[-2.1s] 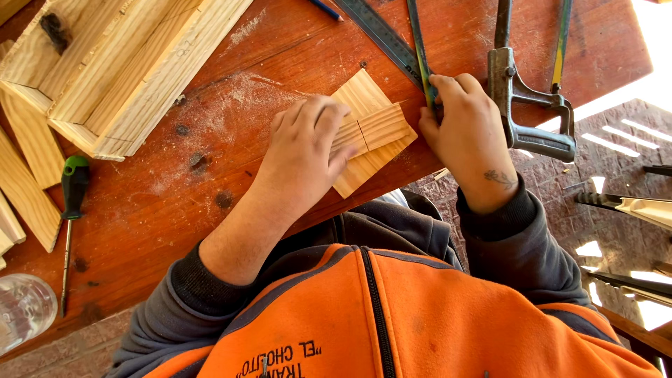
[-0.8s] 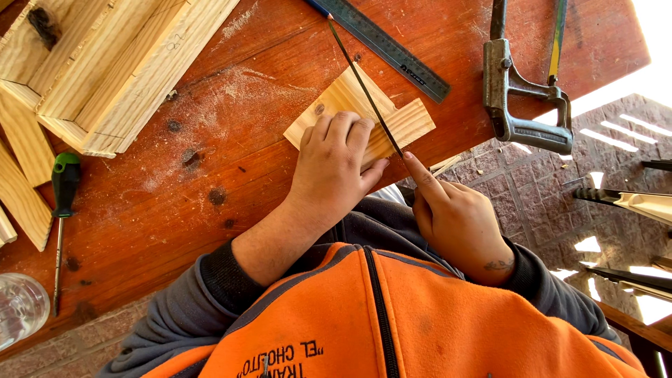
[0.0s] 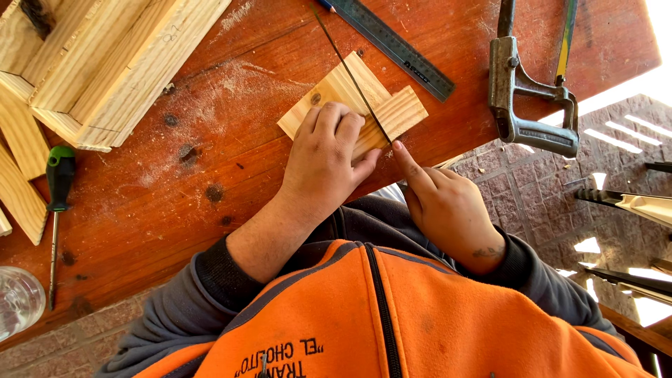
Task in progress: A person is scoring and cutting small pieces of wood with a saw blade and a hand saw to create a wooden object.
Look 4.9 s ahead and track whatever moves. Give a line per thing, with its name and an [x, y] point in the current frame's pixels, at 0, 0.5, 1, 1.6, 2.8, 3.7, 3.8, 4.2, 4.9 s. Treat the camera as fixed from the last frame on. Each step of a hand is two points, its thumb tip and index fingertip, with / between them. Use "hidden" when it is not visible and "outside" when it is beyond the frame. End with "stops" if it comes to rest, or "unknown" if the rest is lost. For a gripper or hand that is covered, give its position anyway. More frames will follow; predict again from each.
loose hacksaw blade: [376, 118] [382, 124] [382, 124] [387, 134] [388, 134] [402, 93] [430, 90] [406, 82] [390, 122]
narrow pine strip: [366, 134] [375, 139] [373, 133] [371, 135] [372, 136] [359, 131] [348, 120] [351, 82] [403, 130]
left hand: [377, 149]/[361, 122] [379, 159]/[367, 126] [377, 154]/[360, 127] [381, 149]/[363, 128] [376, 156]/[364, 130] [365, 150]/[372, 99] [344, 145]/[378, 111] [353, 133]/[329, 87] [381, 165]/[367, 146]
right hand: [415, 180]/[396, 147] [425, 190]/[405, 157] [426, 190]/[407, 160] [422, 194]/[408, 164] [424, 197]/[410, 168] [441, 189]/[428, 145] [454, 177]/[450, 131] [442, 172]/[439, 130] [432, 197]/[418, 164]

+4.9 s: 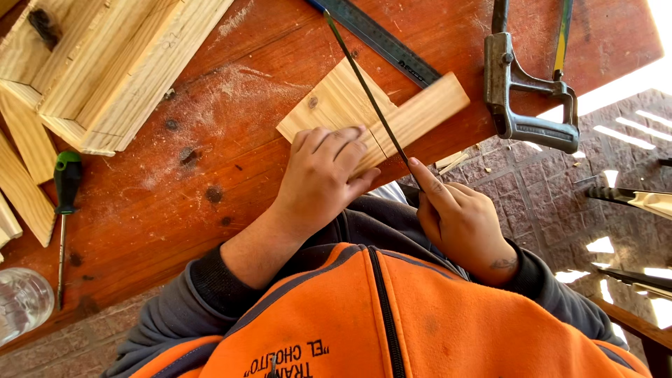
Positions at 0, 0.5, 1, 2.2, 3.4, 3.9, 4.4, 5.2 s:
loose hacksaw blade: [384, 123] [373, 133] [373, 137] [376, 141] [361, 120] [382, 148] [371, 135] [368, 121]
narrow pine strip: [397, 130] [399, 128] [401, 126] [396, 128] [400, 120] [401, 122] [399, 120] [389, 117]
left hand: [377, 165]/[362, 146] [379, 168]/[364, 149] [379, 168]/[365, 154] [378, 164]/[359, 157] [376, 161]/[358, 162] [377, 160]/[359, 160] [376, 160]/[359, 161] [364, 144]/[359, 141]
right hand: [429, 196]/[413, 164] [422, 196]/[402, 168] [422, 199]/[401, 172] [421, 204]/[404, 178] [416, 199]/[400, 171] [426, 206]/[408, 180] [421, 202]/[405, 175] [421, 185]/[399, 145]

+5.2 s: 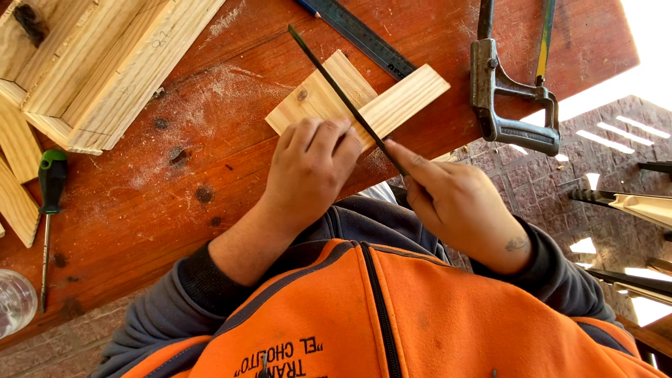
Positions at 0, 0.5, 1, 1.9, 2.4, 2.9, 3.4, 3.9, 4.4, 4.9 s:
loose hacksaw blade: [360, 119] [350, 100] [346, 104] [353, 128] [356, 131] [350, 121] [354, 111] [345, 118] [343, 112] [343, 112]
narrow pine strip: [380, 116] [368, 107] stops
left hand: [355, 142]/[350, 139] [346, 133]/[334, 121] [346, 158]/[330, 124] [345, 149]/[330, 121] [345, 149]/[332, 121] [347, 149]/[332, 124] [347, 148]/[333, 123] [347, 148]/[333, 127] stops
right hand: [412, 182]/[390, 143] [388, 159]/[379, 121] [392, 169]/[373, 137] [402, 188]/[377, 159] [406, 187]/[381, 161] [398, 184]/[376, 157] [397, 175]/[379, 143] [391, 176]/[369, 149] [387, 176]/[366, 144] [385, 172]/[364, 140]

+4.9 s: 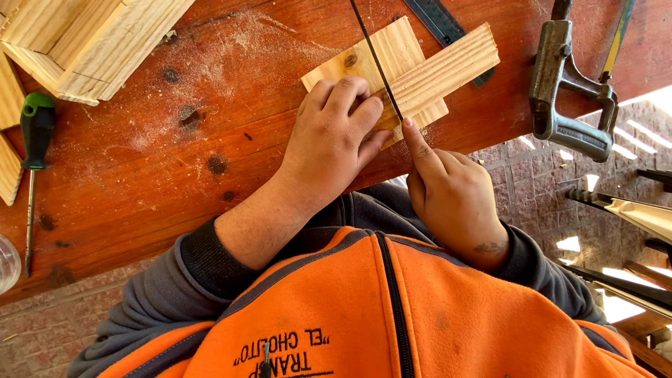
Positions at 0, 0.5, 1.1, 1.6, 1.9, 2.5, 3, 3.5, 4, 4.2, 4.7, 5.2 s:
loose hacksaw blade: [386, 85] [384, 91] [388, 86] [388, 87] [385, 79] [397, 87] [492, 100] [430, 124] [417, 136] [417, 136] [411, 133] [417, 140]
right hand: [423, 160]/[407, 122] [423, 165]/[406, 130] [423, 162]/[407, 125] [425, 163]/[409, 127] [420, 156]/[406, 119] [434, 169]/[420, 133] [465, 177]/[458, 156] [445, 174]/[444, 117] [440, 187]/[423, 141] [441, 189]/[422, 145] [436, 183]/[416, 144] [439, 188]/[424, 149]

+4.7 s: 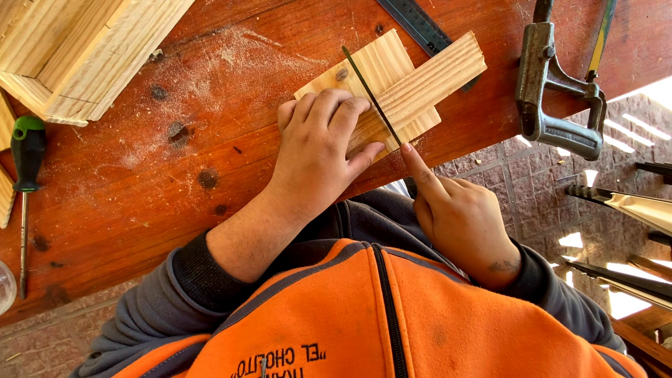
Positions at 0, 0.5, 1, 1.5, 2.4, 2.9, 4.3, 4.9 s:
loose hacksaw blade: [398, 142] [405, 147] [398, 140] [396, 138] [398, 138] [398, 138] [391, 124] [400, 123]
right hand: [426, 190]/[404, 152] [429, 195]/[412, 156] [424, 188]/[404, 151] [423, 188]/[404, 148] [425, 185]/[404, 151] [425, 183]/[403, 147] [415, 174]/[399, 129] [424, 173]/[411, 128]

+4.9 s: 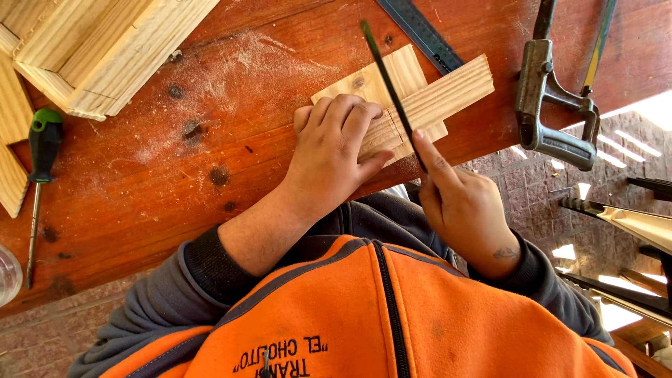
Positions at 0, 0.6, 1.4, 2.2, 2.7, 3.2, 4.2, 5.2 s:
loose hacksaw blade: [407, 128] [400, 132] [413, 153] [437, 146] [438, 134] [416, 160] [415, 160] [420, 167]
left hand: [386, 156]/[377, 112] [387, 155]/[376, 116] [389, 154]/[376, 114] [379, 154]/[366, 115] [382, 142]/[367, 105] [386, 138]/[369, 102] stops
right hand: [428, 177]/[418, 133] [423, 182]/[407, 141] [437, 197]/[420, 157] [436, 176]/[424, 175] [440, 153]/[444, 100] [430, 193]/[417, 148] [429, 198]/[418, 154] [431, 197]/[420, 154]

